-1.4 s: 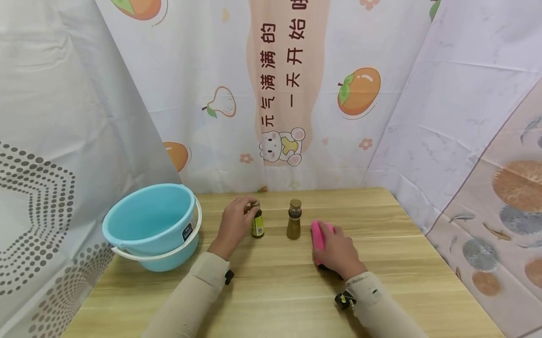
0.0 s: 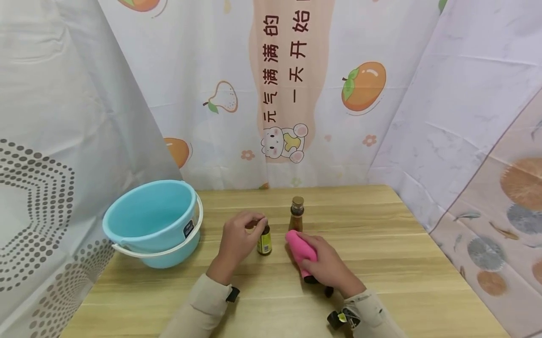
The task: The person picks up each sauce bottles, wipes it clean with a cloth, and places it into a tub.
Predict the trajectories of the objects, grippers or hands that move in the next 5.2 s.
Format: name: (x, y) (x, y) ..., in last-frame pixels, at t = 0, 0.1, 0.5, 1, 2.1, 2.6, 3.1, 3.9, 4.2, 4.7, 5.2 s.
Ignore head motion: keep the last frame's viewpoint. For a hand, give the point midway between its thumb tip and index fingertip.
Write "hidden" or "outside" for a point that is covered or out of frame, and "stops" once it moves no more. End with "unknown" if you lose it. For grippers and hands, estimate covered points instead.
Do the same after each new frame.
pink cloth: (302, 254) (300, 253) (291, 250) (289, 249) (289, 257) (289, 256) (291, 248) (290, 255) (291, 256) (291, 255) (290, 249)
right hand: (298, 249) (295, 248) (285, 243) (283, 243) (285, 253) (284, 250) (283, 244) (284, 252) (284, 254) (285, 252) (285, 244)

